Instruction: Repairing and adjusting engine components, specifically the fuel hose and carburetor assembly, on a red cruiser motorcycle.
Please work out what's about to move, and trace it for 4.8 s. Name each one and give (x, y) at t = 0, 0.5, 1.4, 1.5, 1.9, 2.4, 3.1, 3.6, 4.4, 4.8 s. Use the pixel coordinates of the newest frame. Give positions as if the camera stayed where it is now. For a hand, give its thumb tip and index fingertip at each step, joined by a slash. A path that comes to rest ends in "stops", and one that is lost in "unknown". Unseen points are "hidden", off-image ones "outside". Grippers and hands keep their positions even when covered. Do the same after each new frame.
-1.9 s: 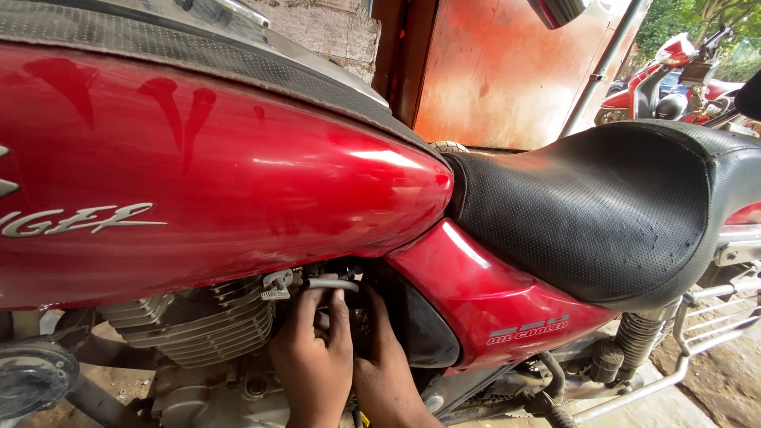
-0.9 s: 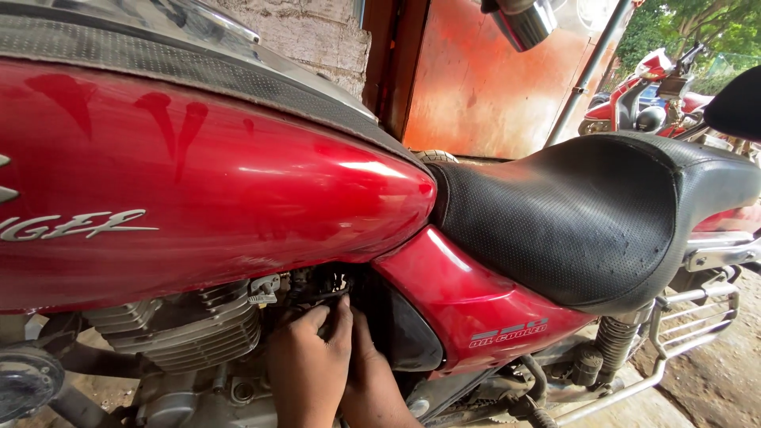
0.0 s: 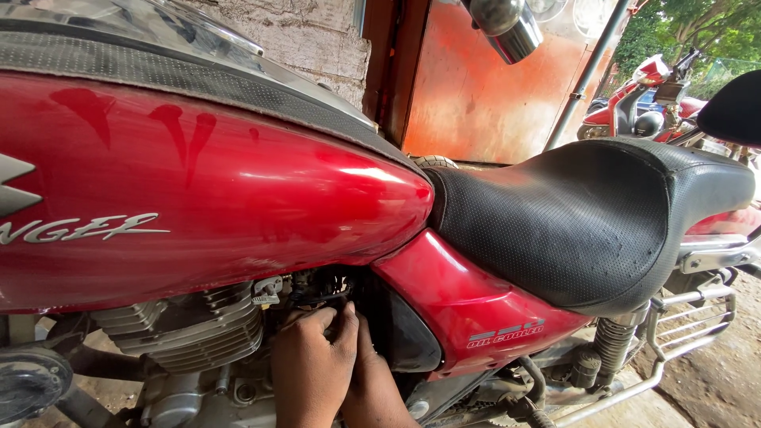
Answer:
grey fuel hose: hidden hidden (316, 313) (309, 275) stops
left hand: (353, 307)/(339, 328) (351, 305)/(336, 333) (290, 310)/(307, 312) (280, 324)/(304, 317) (332, 316)/(347, 315) (330, 294)/(346, 290) (338, 310)/(352, 299) (336, 311)/(350, 295) (351, 294)/(360, 300) (355, 298)/(360, 306)
right hand: (331, 351)/(340, 308) (330, 356)/(345, 306) (346, 350)/(361, 287) (345, 348)/(357, 288) (344, 347)/(351, 283) (342, 343)/(351, 286) (336, 342)/(361, 276) (336, 342)/(361, 280) (337, 358)/(346, 300) (334, 360)/(344, 297)

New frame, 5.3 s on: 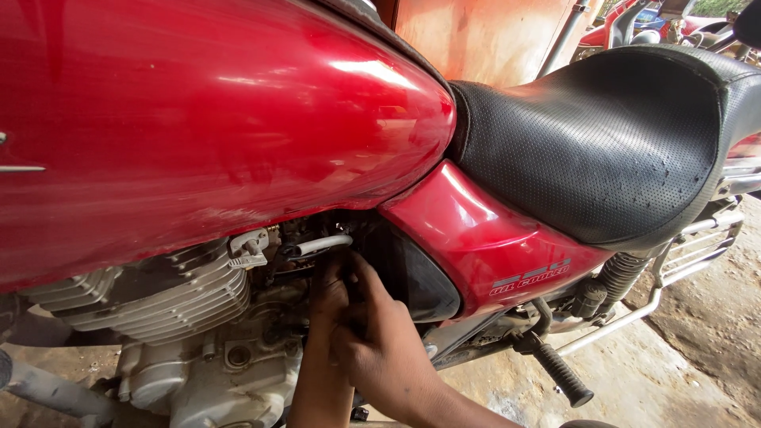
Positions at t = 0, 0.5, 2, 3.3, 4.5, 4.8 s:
left hand: (347, 249)/(349, 263) (348, 250)/(345, 268) (343, 247)/(339, 265) (346, 242)/(341, 270) (352, 238)/(353, 256) (346, 247)/(365, 236)
right hand: (347, 335)/(352, 254) (348, 327)/(356, 241) (352, 320)/(351, 236) (351, 323)/(356, 237) (335, 323)/(364, 229) (332, 308)/(379, 225)

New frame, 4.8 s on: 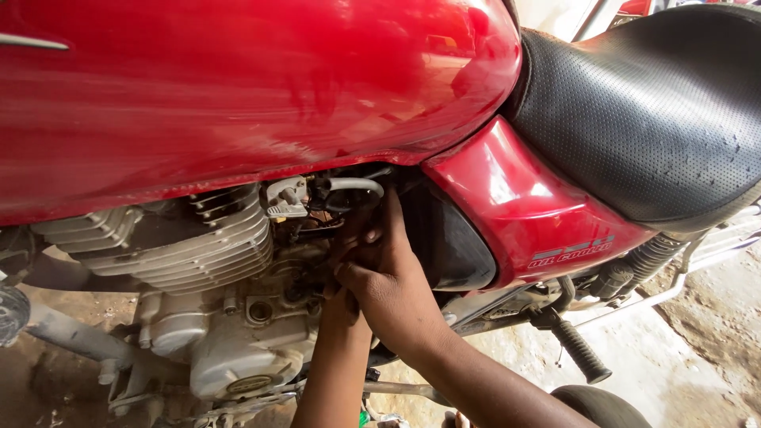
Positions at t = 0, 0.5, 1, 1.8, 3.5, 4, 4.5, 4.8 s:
left hand: (358, 213)/(379, 203) (347, 213)/(381, 207) (353, 215)/(380, 210) (384, 233)/(391, 213) (361, 216)/(379, 208) (365, 216)/(383, 210) (364, 222)/(375, 219) (363, 222)/(370, 224)
right hand: (346, 273)/(398, 191) (352, 230)/(372, 186) (354, 235)/(373, 201) (349, 240)/(367, 208) unknown

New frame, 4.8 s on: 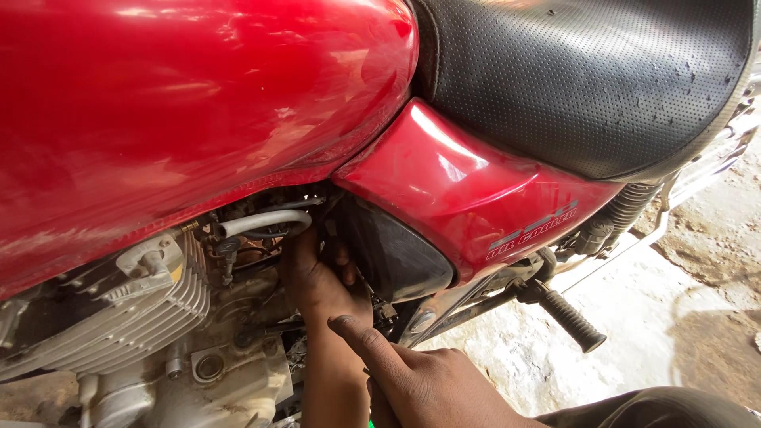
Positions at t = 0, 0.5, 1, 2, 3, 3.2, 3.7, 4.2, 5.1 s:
left hand: (306, 224)/(315, 225) (309, 225)/(312, 225) (313, 224)/(313, 221) (307, 225)/(303, 226) (303, 218)/(314, 216) (303, 219)/(312, 223) (300, 225)/(297, 242) (304, 229)/(305, 232) (321, 232)/(317, 214)
right hand: (383, 390)/(348, 318) (380, 391)/(350, 317) (380, 394)/(345, 320) (385, 400)/(344, 328) (378, 400)/(336, 330) (378, 401)/(337, 330) (383, 403)/(338, 331) (384, 404)/(339, 331) (292, 283)/(305, 201)

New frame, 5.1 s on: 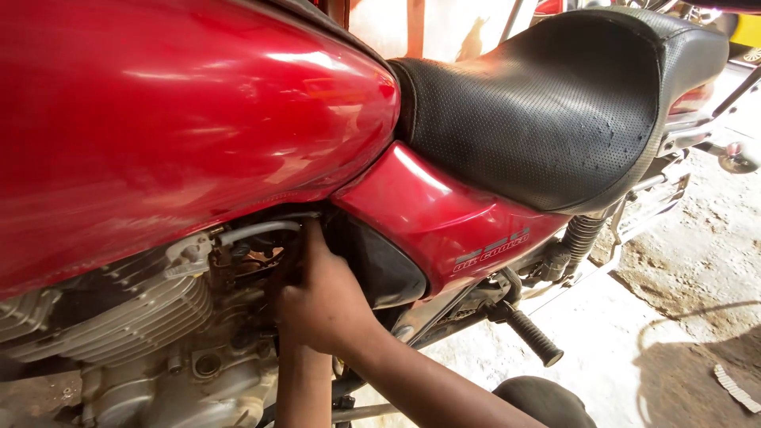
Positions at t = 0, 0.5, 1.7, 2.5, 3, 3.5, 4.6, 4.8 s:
metal band clamp: hidden hidden hidden hidden hidden (305, 245) (271, 285) (282, 296)
left hand: (315, 250)/(312, 235) (292, 249)/(310, 242) (296, 261)/(307, 247) (284, 257)/(293, 241) (298, 263)/(288, 251) (304, 271)/(307, 270) (259, 289)/(244, 280) (272, 277)/(255, 268)
right hand: (294, 284)/(306, 221) (281, 273)/(294, 250) (256, 235)/(271, 212) (253, 234)/(261, 226) (252, 219)/(263, 218) (308, 286)/(304, 236) (309, 304)/(301, 283) (302, 329)/(295, 322)

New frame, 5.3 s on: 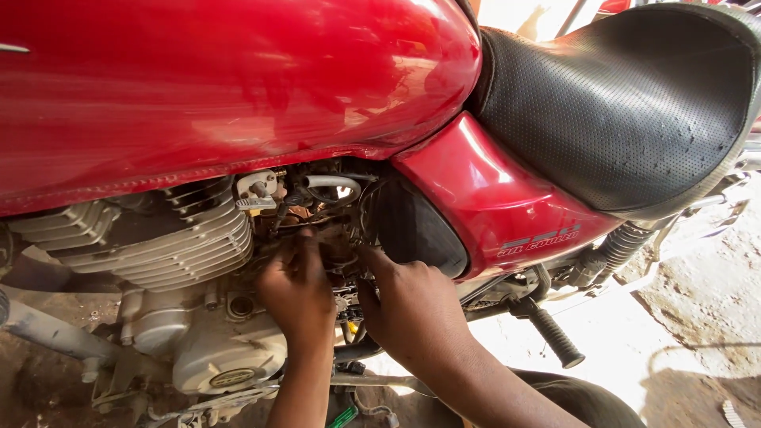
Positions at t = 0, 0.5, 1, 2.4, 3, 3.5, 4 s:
metal band clamp: (334, 243) (356, 225) (360, 224) (357, 285) (367, 268) (425, 247) (421, 248)
left hand: (313, 235)/(325, 241) (338, 233)/(352, 245) (332, 227)/(349, 235) (325, 237)/(357, 272) (332, 217)/(356, 231) (444, 251)/(430, 191) (435, 251)/(428, 222)
right hand: (361, 286)/(362, 255) (352, 244)/(360, 235) (361, 247)/(370, 206) (400, 297)/(387, 266) (421, 287)/(416, 256) (431, 243)/(414, 223) (427, 245)/(408, 214)

